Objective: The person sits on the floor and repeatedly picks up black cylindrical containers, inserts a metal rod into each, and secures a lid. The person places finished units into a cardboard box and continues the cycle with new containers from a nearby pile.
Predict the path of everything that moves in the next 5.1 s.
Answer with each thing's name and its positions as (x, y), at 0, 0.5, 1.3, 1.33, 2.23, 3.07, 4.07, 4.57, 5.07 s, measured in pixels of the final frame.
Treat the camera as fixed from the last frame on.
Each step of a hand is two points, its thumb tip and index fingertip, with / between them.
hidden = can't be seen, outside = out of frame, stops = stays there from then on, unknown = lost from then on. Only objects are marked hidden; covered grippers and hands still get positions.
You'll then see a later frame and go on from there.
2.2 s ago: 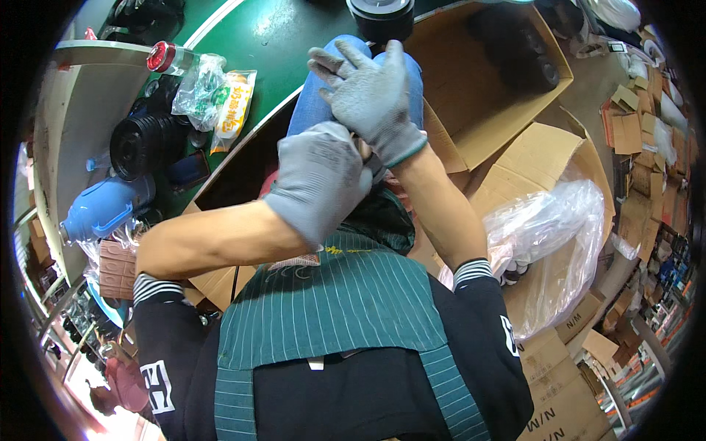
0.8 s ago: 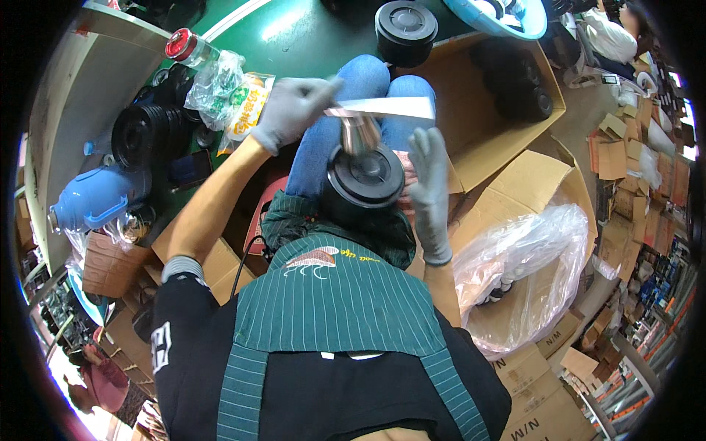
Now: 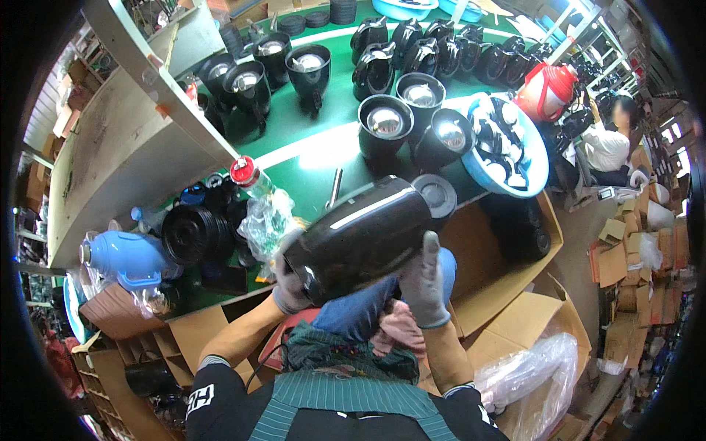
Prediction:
black thermos jug: (359, 237) (299, 111) stops
black thermos jug: (309, 75) (309, 75) (334, 60) (332, 57) (332, 290) (342, 276) (360, 290) (361, 283) (357, 294)
round black screw lid: (436, 196) (436, 196) (436, 196) (436, 196) (436, 196) (392, 274) (422, 298) (423, 286) (419, 303)
left hand: (331, 276)/(314, 236) (295, 134)/(286, 109) (313, 78)/(321, 67) (314, 81)/(323, 66) (318, 299)/(325, 277) (329, 284)/(335, 271) (322, 267)/(326, 249) (289, 246)/(327, 237) (288, 248)/(327, 253)
right hand: (441, 240)/(407, 222) (407, 269)/(383, 261) (390, 262)/(374, 245) (386, 257)/(375, 233) (369, 345)/(374, 328) (374, 323)/(393, 257) (429, 311)/(422, 268) (451, 297)/(433, 265) (432, 336)/(452, 272)

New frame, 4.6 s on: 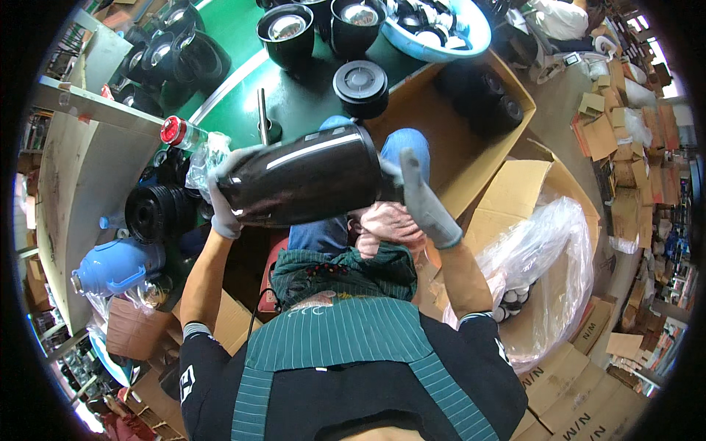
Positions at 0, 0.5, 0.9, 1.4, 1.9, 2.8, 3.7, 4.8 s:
metal T-handle wrench: (265, 121) (265, 121) (265, 121) (265, 121) (266, 118) (359, 167) (353, 203) (357, 224)
black thermos jug: (300, 179) (309, 196) (309, 197) (345, 193) (345, 240) (352, 244) stops
round black screw lid: (372, 163) (379, 185) (370, 188) (408, 170) (343, 213) (352, 230) stops
left hand: (217, 168)/(256, 148) (225, 175)/(267, 168) (226, 174)/(271, 167) (258, 190)/(305, 177) (282, 134)/(256, 115) (342, 179)/(354, 156) (367, 139)/(372, 178) (315, 118)/(315, 117)
right hand: (399, 160)/(377, 139) (386, 207)/(392, 134) (374, 230)/(381, 134) (409, 151)/(389, 132) (344, 231)/(320, 187) (421, 152)/(388, 135) (388, 260)/(401, 257) (397, 119)/(342, 118)

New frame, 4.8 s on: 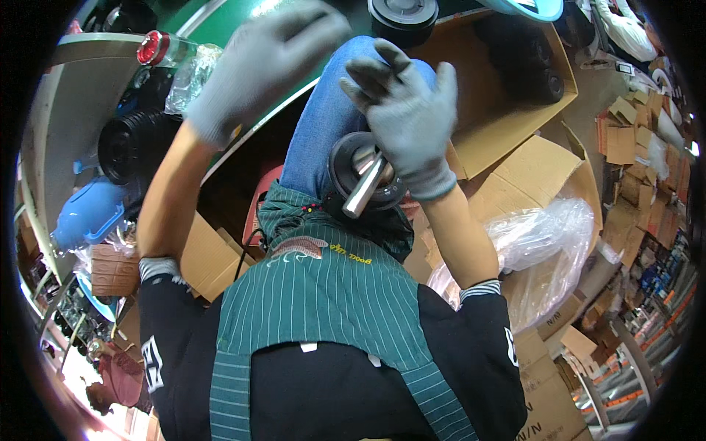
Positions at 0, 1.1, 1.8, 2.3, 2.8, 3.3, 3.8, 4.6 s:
metal T-handle wrench: (370, 179) (365, 160) (369, 158) (293, 29) (287, 38) stops
black thermos jug: (362, 194) (362, 194) (362, 194) (354, 192) (356, 91) hidden outside outside
round black screw lid: (366, 171) (366, 171) (366, 171) (363, 169) (462, 59) hidden hidden hidden
left hand: (339, 40)/(339, 37) (375, 194)/(331, 177) (333, 170)/(346, 121) (295, 45)/(277, 55) (277, 147)/(256, 119) unknown
right hand: (446, 63)/(374, 43) (420, 93)/(418, 124) (446, 211)/(421, 221) (354, 213)/(384, 153) (479, 114)/(431, 67) (367, 81)/(326, 79) (360, 108)/(321, 130) (276, 2)/outside

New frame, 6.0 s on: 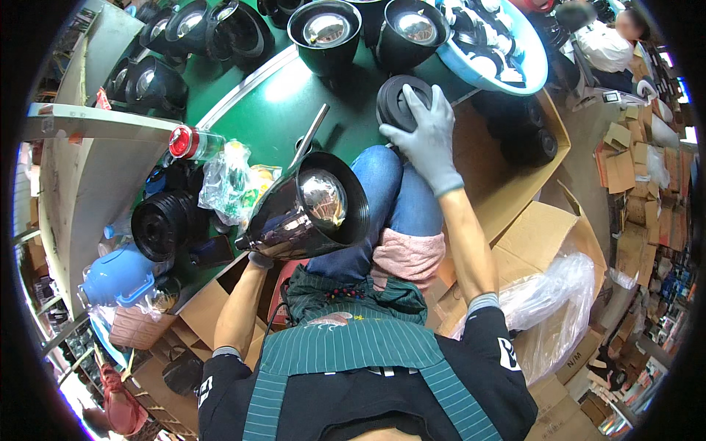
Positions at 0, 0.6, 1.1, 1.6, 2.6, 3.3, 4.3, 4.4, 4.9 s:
black thermos jug: (307, 209) (332, 233) (337, 230) (348, 254) (361, 248) (375, 253) (370, 254) (367, 250) (365, 258)
round black screw lid: (404, 103) (397, 252) (407, 224) (437, 271) (457, 287) (461, 281) (454, 266) (450, 257) (447, 272)
left hand: (292, 233)/(297, 217) (308, 232)/(316, 216) (290, 220)/(286, 195) (319, 204)/(315, 173) (297, 209)/(299, 191) (316, 217)/(322, 195) (318, 238)/(319, 201) (315, 232)/(314, 202) (318, 246)/(321, 216)
right hand: (384, 130)/(406, 88) (382, 311)/(382, 251) (407, 233)/(410, 197) (400, 289)/(434, 220) (450, 309)/(471, 222) (471, 266)/(466, 202) (469, 254)/(449, 194) (462, 239)/(438, 195) (461, 258)/(446, 205)

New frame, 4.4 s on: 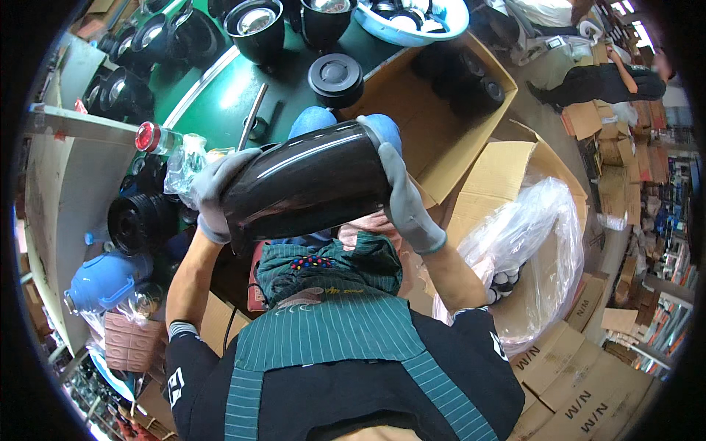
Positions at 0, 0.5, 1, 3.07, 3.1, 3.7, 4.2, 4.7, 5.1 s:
metal T-handle wrench: (253, 120) (253, 120) (253, 120) (333, 188) (331, 187) (346, 206) (319, 215) (320, 198) (320, 188)
black thermos jug: (306, 183) (310, 196) (355, 198) (329, 241) stops
round black screw lid: (381, 164) (387, 185) (350, 172) (329, 221) stops
left hand: (258, 178)/(253, 150) (263, 192)/(263, 164) (285, 199)/(291, 170) (377, 137)/(372, 165) (376, 136)/(367, 167) (415, 164)/(394, 180) (390, 132)/(400, 117) (337, 197)/(317, 198) (331, 217)/(291, 224)
right hand: (390, 148)/(365, 124) (398, 170)/(378, 135) (346, 195)/(339, 152) (341, 276)/(366, 264) (339, 277)/(364, 263) (327, 288)/(335, 282) (297, 165)/(284, 164) (349, 101)/(297, 107) (384, 134)/(351, 123)

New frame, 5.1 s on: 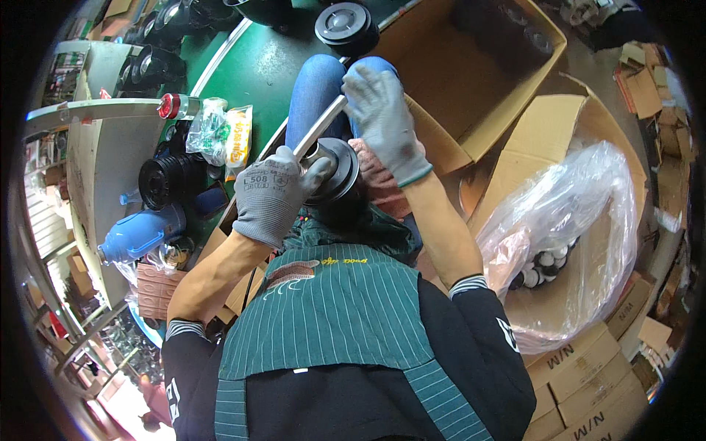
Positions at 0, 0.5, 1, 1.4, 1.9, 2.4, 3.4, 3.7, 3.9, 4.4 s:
metal T-handle wrench: (319, 135) (320, 148) (317, 154) (316, 127) (272, 77) (255, 75) stops
black thermos jug: (336, 192) (336, 192) (336, 192) (336, 192) (331, 183) (300, 107) outside outside stops
round black screw lid: (333, 169) (333, 169) (333, 169) (333, 169) (318, 164) (334, 41) hidden hidden hidden hidden
left hand: (328, 165)/(287, 172) (328, 170)/(291, 163) (322, 167)/(314, 130) (313, 137)/(294, 127) (278, 92)/(271, 100) (275, 193)/(250, 165) (235, 8)/(216, 0) outside outside (224, 100)/(220, 86)
right hand: (392, 76)/(358, 68) (362, 85)/(376, 114) (361, 184)/(379, 197) (350, 150)/(376, 102) (326, 216)/(330, 147) (337, 56)/(326, 66) (366, 109)/(339, 122) (364, 112)/(336, 125) (325, 84)/(316, 86) (273, 27)/(274, 11)

